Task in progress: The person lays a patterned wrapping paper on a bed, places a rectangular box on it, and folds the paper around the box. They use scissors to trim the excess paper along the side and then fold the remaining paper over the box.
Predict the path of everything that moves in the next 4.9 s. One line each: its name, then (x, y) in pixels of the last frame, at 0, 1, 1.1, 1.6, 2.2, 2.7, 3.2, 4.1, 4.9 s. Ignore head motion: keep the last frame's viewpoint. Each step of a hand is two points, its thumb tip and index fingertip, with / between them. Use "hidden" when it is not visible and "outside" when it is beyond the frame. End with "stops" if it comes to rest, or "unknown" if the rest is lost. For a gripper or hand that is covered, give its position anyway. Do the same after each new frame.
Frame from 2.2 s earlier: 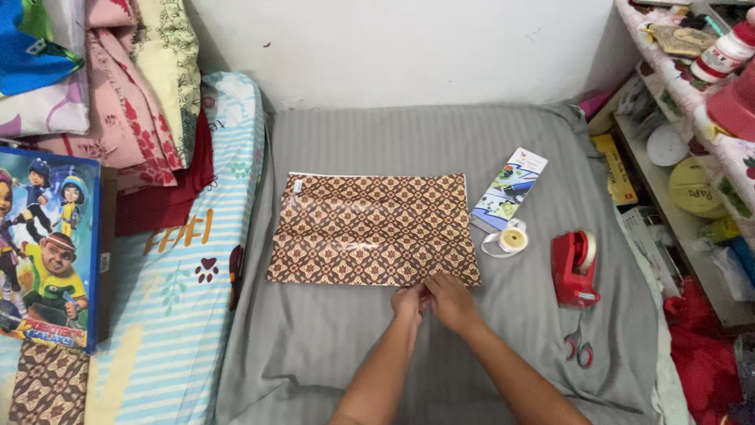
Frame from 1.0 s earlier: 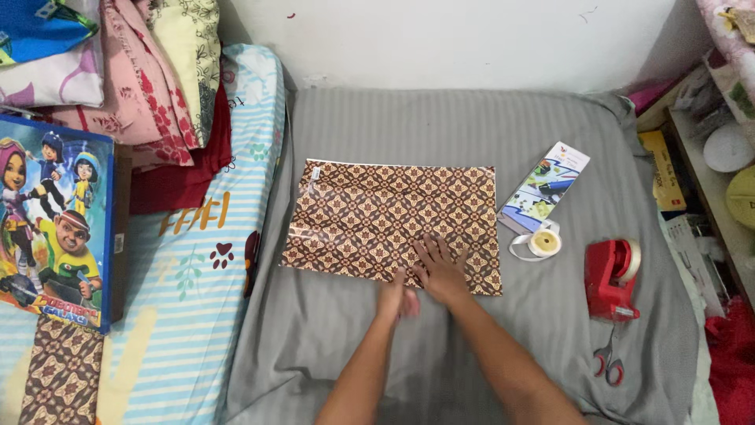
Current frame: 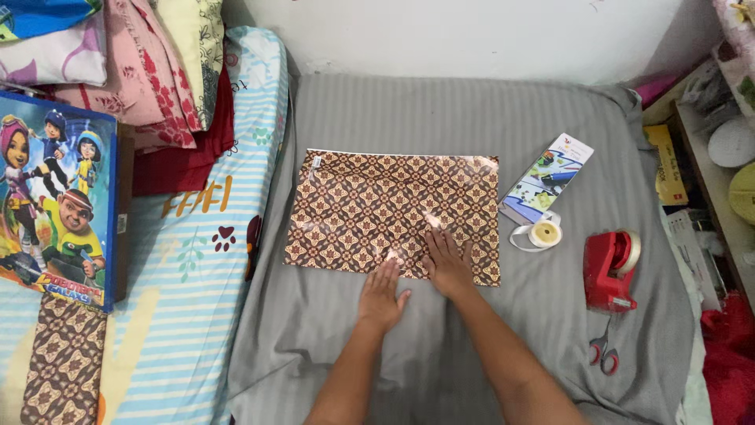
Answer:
brown patterned wrapping paper: (396, 215) (400, 214) (399, 214) (400, 214) (394, 215) (394, 210) (390, 209) (393, 202) (392, 200)
left hand: (408, 289)/(395, 263) (341, 268)/(314, 253) (342, 268)/(309, 252) (349, 268)/(294, 251) (369, 275)/(370, 272) (399, 272)/(397, 272) (433, 247)/(431, 247) (438, 281)/(439, 252) (361, 257)/(344, 242)
right hand: (423, 258)/(429, 233) (434, 259)/(439, 236) (434, 259)/(439, 235) (435, 260)/(441, 235) (488, 260)/(497, 244) (503, 196)/(500, 181) (455, 243)/(467, 217) (458, 252)/(465, 223) (440, 268)/(450, 242)

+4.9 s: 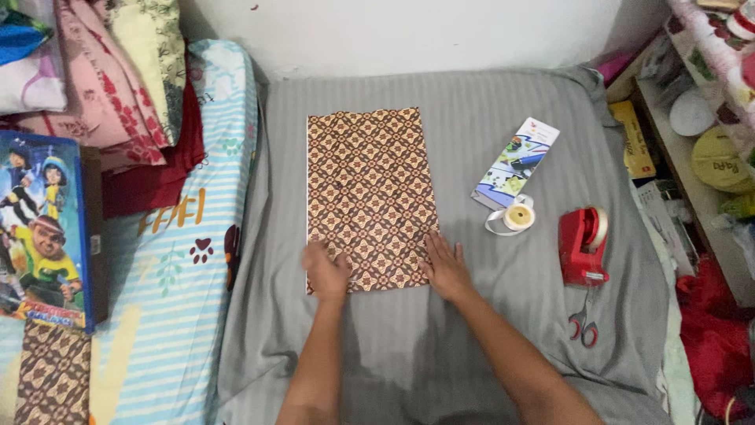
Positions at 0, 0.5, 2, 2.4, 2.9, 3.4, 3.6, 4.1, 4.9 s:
left hand: (342, 257)/(324, 244) (321, 263)/(313, 262) (323, 260)/(317, 258) (327, 258)/(324, 250) (323, 254)/(317, 257) (324, 261)/(311, 256) (324, 261)/(311, 256) (327, 261)/(316, 259) (331, 276)/(326, 269)
right hand: (421, 262)/(429, 235) (430, 241)/(432, 245) (437, 250)/(448, 253) (440, 250)/(448, 252) (442, 245)/(449, 247) (445, 242)/(452, 244) (435, 239)/(449, 223) (364, 293)/(356, 280) (361, 293)/(352, 276)

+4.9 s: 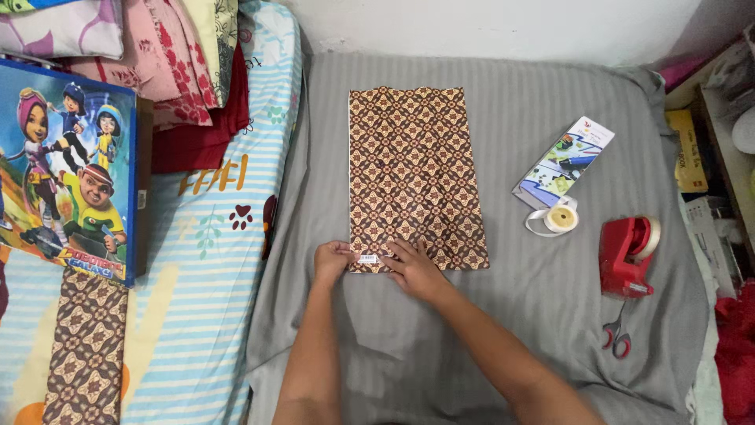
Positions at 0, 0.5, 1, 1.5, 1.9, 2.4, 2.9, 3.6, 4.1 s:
left hand: (357, 256)/(353, 249) (358, 256)/(352, 248) (351, 252)/(347, 245) (349, 251)/(341, 244) (347, 253)/(337, 246) (346, 253)/(336, 245) (348, 251)/(337, 246) (396, 245)/(392, 250) (457, 256)/(455, 268)
right hand: (390, 278)/(382, 260) (392, 275)/(385, 258) (427, 257)/(423, 237) (472, 260)/(463, 243) (464, 251)/(468, 250) (459, 240)/(457, 236) (479, 243)/(491, 233) (470, 243)/(485, 238) (464, 238)/(485, 238)

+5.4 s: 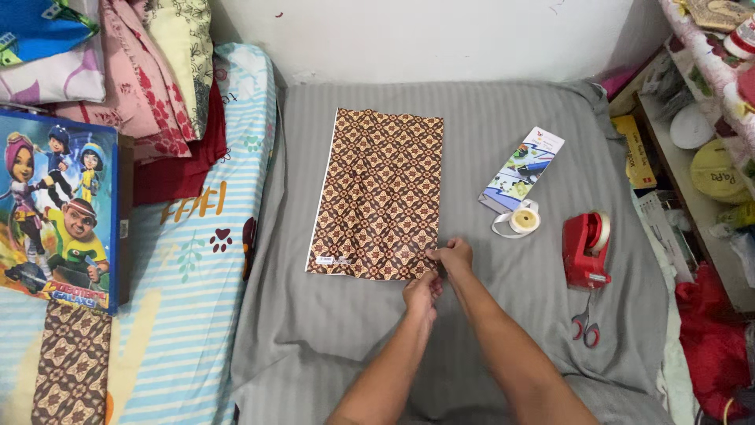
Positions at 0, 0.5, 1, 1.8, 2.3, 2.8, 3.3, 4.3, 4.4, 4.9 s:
brown patterned wrapping paper: (381, 194) (383, 194) (385, 200) (407, 203) (417, 196) (426, 195) (433, 204) (377, 220) stops
left hand: (434, 271)/(434, 275) (435, 268)/(435, 274) (437, 274)/(437, 280) (449, 286)/(449, 293) (451, 289)/(451, 294) (455, 290)/(456, 296) (458, 305)/(453, 313) (435, 287)/(400, 234) stops
right hand: (429, 252)/(447, 249) (434, 254)/(449, 249) (435, 240)/(451, 238) (463, 207)/(478, 203) (475, 190)/(494, 185) (484, 184)/(503, 179) (476, 220)/(492, 215) (435, 216)/(435, 216) (435, 212)/(437, 211) (433, 193)/(435, 198)

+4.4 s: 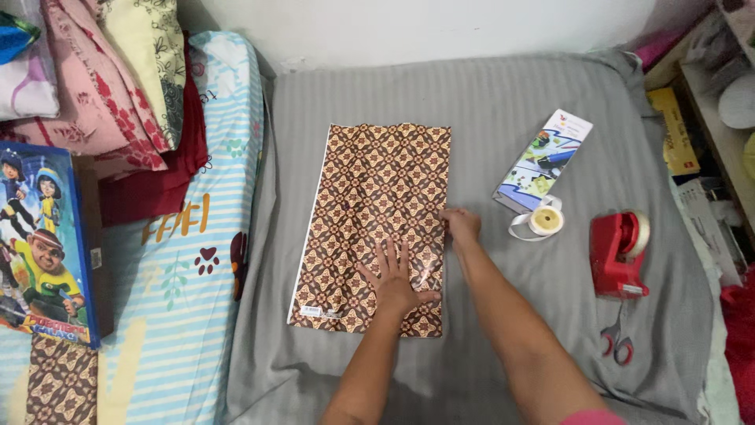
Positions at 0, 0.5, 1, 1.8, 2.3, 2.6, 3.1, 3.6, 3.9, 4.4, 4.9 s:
brown patterned wrapping paper: (379, 226) (378, 226) (381, 225) (380, 226) (380, 225) (380, 224) (381, 223) (381, 226) (378, 225) (395, 226) (410, 210)
left hand: (442, 300)/(402, 241) (439, 302)/(400, 243) (440, 301)/(401, 243) (441, 302)/(403, 245) (441, 303)/(404, 244) (441, 304)/(404, 244) (442, 303)/(405, 244) (440, 303)/(404, 244) (442, 295)/(403, 242) (440, 273)/(430, 262) (467, 289)/(474, 291)
right hand: (441, 213)/(443, 211) (438, 191)/(440, 195) (447, 181)/(450, 182) (453, 172)/(446, 156) (443, 156)/(447, 141) (454, 149)/(444, 133) (448, 147)/(452, 106) (458, 169)/(471, 131) (455, 237)/(462, 220) (455, 283)/(464, 255) (481, 260)/(483, 238)

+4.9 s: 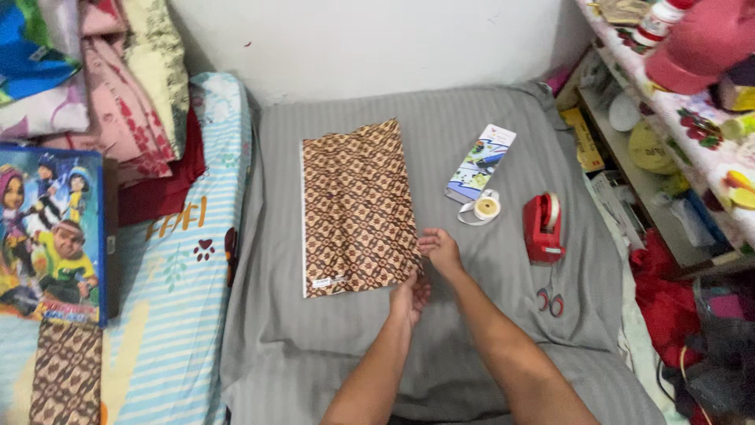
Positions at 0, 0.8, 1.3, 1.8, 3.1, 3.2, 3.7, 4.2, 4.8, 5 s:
brown patterned wrapping paper: (357, 210) (324, 212) stops
scissors with red and grey handles: (550, 292) (526, 275) (511, 265) (434, 276) (419, 283) (418, 283) (414, 284) stops
left hand: (415, 271)/(421, 273) (424, 256)/(430, 261) (405, 261)/(410, 268) (393, 264)/(398, 269) (381, 241)/(384, 244) stops
right hand: (423, 245)/(422, 227) (513, 282)/(530, 262) (497, 270)/(496, 263) (432, 278)/(441, 264) (436, 290)/(422, 315) (435, 290)/(422, 318) (431, 291)/(420, 317) (429, 289)/(415, 313) stops

